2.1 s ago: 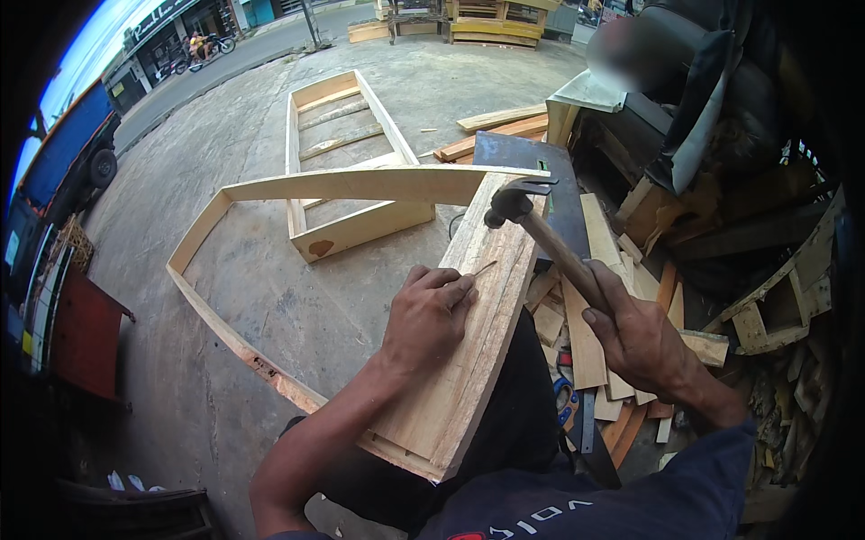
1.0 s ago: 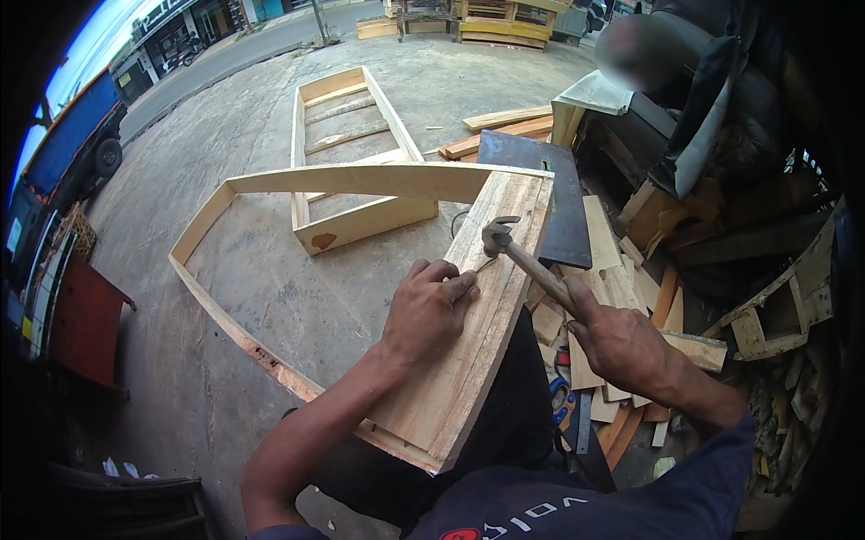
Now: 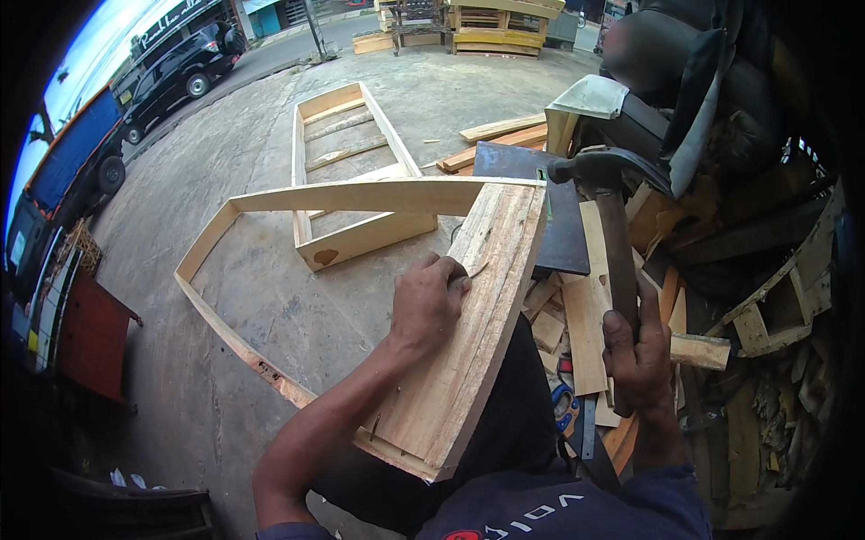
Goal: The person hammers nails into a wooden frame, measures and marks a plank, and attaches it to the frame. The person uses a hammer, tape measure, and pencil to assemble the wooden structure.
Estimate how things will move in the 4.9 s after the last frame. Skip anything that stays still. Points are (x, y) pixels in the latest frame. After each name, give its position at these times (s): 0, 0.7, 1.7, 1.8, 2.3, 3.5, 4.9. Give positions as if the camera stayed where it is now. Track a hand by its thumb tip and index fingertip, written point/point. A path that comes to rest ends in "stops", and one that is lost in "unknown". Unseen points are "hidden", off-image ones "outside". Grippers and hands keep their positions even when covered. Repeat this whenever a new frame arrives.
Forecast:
claw hammer with wooden handle: (618, 256) (572, 264) (622, 298) (623, 318) (572, 312) (514, 288) hidden
curved wooden frame with thick end block: (470, 324) (471, 328) (469, 338) (455, 344) (462, 338) (455, 307) (489, 255)
long steel nail: (480, 270) (483, 275) (463, 258) (420, 275) hidden hidden hidden
left hand: (467, 281)/(460, 276) (465, 280)/(454, 280) (448, 273)/(442, 271) (412, 284)/(413, 284) (400, 351)/(396, 396) (390, 321)/(391, 364) (434, 327)/(380, 293)
right hand: (611, 313)/(621, 272) (580, 337)/(586, 284) (602, 348)/(611, 319) (608, 352)/(610, 330) (559, 366)/(563, 341) (497, 330)/(502, 314) (462, 364)/(455, 360)

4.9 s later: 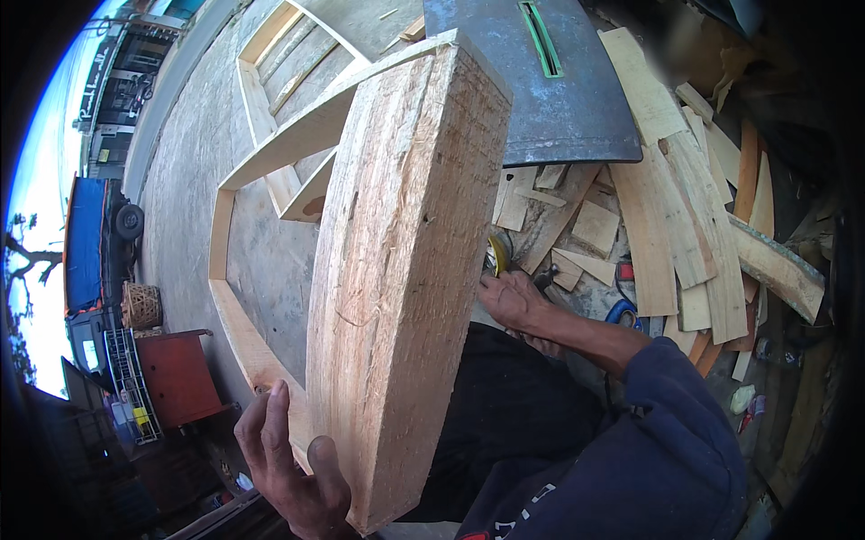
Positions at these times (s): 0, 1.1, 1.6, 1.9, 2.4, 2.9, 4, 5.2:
claw hammer with wooden handle: hidden hidden hidden (551, 290) (615, 304) (578, 357) (678, 364) (694, 399)
curved wooden frame with thick end block: (399, 270) (387, 315) (395, 323) (404, 362) (401, 353) (399, 346) (413, 284) (415, 264)
long steel nail: hidden hidden (470, 467) (445, 320) (470, 312) (492, 304) (447, 308) (447, 308)
left hand: (326, 439)/(273, 388) (313, 401)/(339, 408) (475, 450)/(474, 418) (442, 290)/(433, 270) (450, 253)/(446, 249) (450, 261)/(462, 257) (336, 329)/(365, 332) (325, 297)/(361, 292)
right hand: (490, 297)/(483, 289) (470, 244)/(480, 236) (493, 441)/(464, 419) (563, 308)/(578, 295) (604, 328)/(608, 310) (571, 407)/(565, 345) (660, 391)/(639, 354) (679, 399)/(650, 380)

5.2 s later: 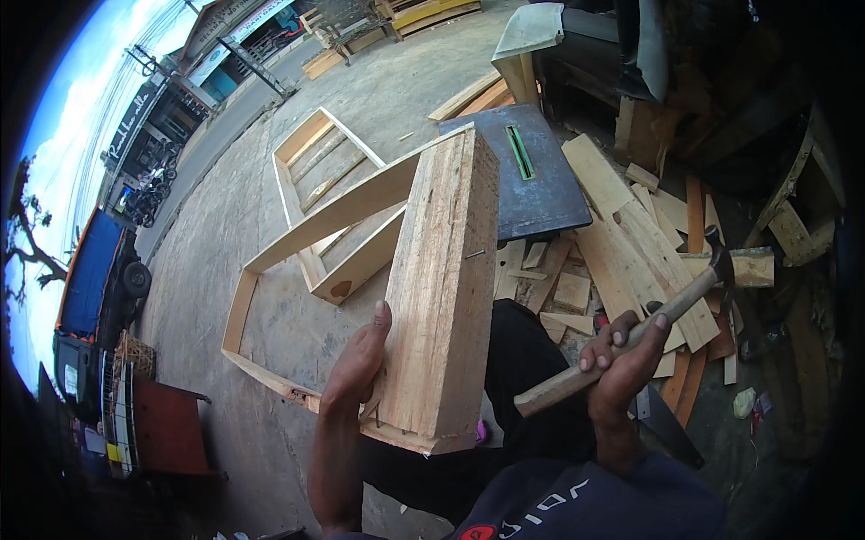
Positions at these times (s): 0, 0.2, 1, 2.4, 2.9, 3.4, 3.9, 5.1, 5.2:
claw hammer with wooden handle: (655, 328) (611, 290) (519, 337) (602, 332) stops
bent steel nail: hidden hidden hidden hidden hidden hidden hidden (530, 315) (510, 340)
left hand: (381, 302)/(396, 322) (375, 298)/(400, 323) (380, 291)/(415, 313) (356, 375)/(379, 394) (370, 369)/(378, 394) (363, 369)/(376, 393) (360, 375)/(371, 392) (472, 372)/(459, 311) (497, 369)/(497, 307)
right hand: (641, 328)/(614, 322) (607, 317)/(592, 315) (523, 349)/(522, 347) (462, 326)/(461, 324) (452, 310)/(452, 307) (460, 309)/(462, 303) (464, 310)/(466, 301) (554, 326)/(540, 326) (523, 356)/(511, 353)

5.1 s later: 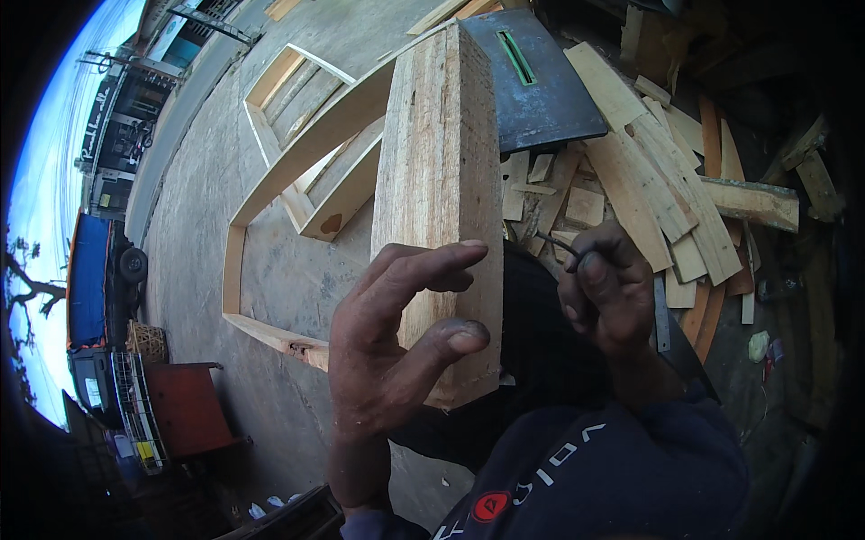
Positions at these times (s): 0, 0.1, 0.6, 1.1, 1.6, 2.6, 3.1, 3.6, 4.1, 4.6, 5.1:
curved wooden frame with thick end block: (435, 202) (435, 202) (435, 202) (444, 179) (429, 184) (442, 172) (442, 176) (446, 179) stops
yellow tin can of nails: (501, 226) (501, 226) (501, 226) (501, 226) (554, 250) (569, 183) (585, 190) stops
bent steel nail: (558, 247) (540, 289) (474, 283) hidden hidden hidden hidden hidden hidden hidden hidden
long steel nail: hidden hidden hidden hidden hidden hidden hidden hidden (612, 178) (389, 438) (484, 440)
left hand: (491, 335)/(466, 250) (526, 333)/(521, 245) (492, 272)/(476, 255) (520, 225)/(537, 222) (528, 248)/(532, 236) (526, 201)/(524, 190) (528, 205)/(528, 193) (534, 191)/(533, 181) (530, 163)/(523, 142) (331, 352)/(367, 348) (486, 405)/(470, 359)
right hand: (591, 263)/(571, 262) (557, 309)/(539, 301) (605, 278)/(613, 255) (549, 250)/(554, 234) (561, 262)/(561, 240) (581, 205)/(584, 201) (586, 211)/(587, 207) (595, 217)/(600, 204) (623, 190)/(621, 186) (444, 425)/(446, 403) (517, 401)/(534, 371)

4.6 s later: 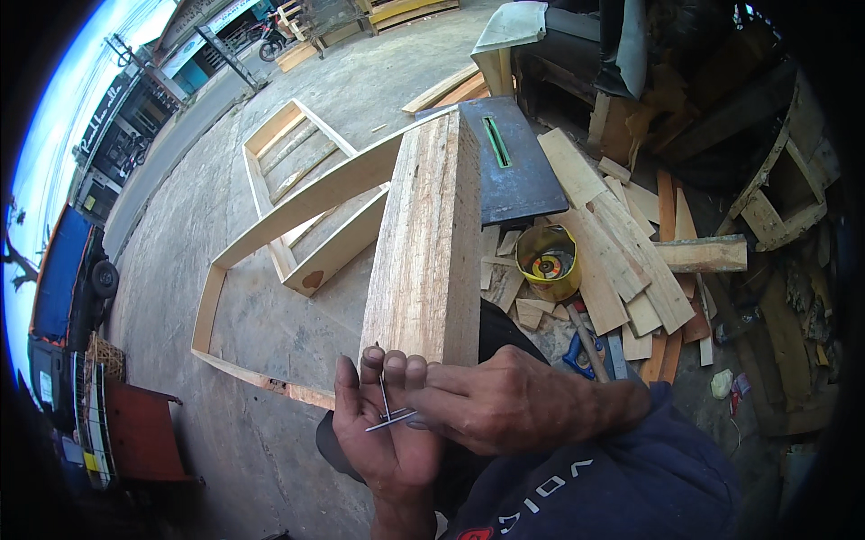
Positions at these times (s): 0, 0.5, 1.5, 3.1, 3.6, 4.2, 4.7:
claw hammer with wooden handle: (585, 340) (583, 344) (578, 353) (655, 350) (558, 364) (558, 367) (620, 334)
curved wooden frame with thick end block: (426, 250) (426, 250) (426, 255) (428, 289) (429, 269) stops
long steel nail: (392, 421) (480, 390) (475, 308) (473, 323) stops
left hand: (331, 365)/(369, 358) (473, 391)/(459, 358) (464, 321)/(456, 308) (361, 266)/(366, 284) (358, 310)/(375, 358) (353, 306)/(368, 359) (346, 302)/(372, 338)
right hand: (432, 426)/(435, 404) (499, 377)/(508, 370) (590, 390)/(604, 372) (635, 373)/(604, 365) (570, 388)/(554, 388) (606, 366)/(582, 367) (649, 341)/(620, 341)

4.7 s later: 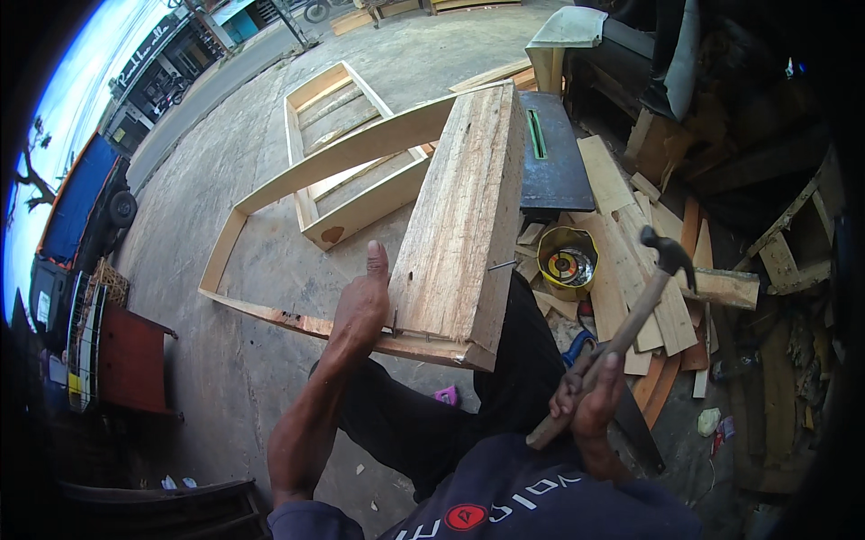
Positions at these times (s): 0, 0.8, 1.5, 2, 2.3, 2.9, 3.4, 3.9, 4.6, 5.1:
claw hammer with wooden handle: (629, 328) (665, 347) (554, 336) (532, 346) (611, 225) (549, 186) (434, 237) (353, 360) (419, 322) (426, 353)
curved wooden frame with thick end block: (459, 229) (461, 226) (459, 225) (451, 222) (431, 231) (425, 234) (366, 291) (336, 380) (389, 346) (384, 340)
left hand: (369, 247)/(384, 294) (378, 240)/(387, 301) (382, 237)/(387, 303) (374, 242)/(381, 306) (292, 289)/(344, 310) (223, 396)/(324, 332) (221, 363)/(228, 349) (263, 436)/(280, 427) (345, 420)/(361, 422) (356, 370)/(361, 391)
right hand: (653, 348)/(625, 341) (639, 346)/(605, 343) (557, 367)/(547, 371) (516, 383)/(522, 384) (593, 265)/(593, 263) (547, 208)/(534, 211) (436, 272)/(440, 283) (351, 370)/(344, 394) (419, 339)/(419, 327) (423, 368)/(427, 347)

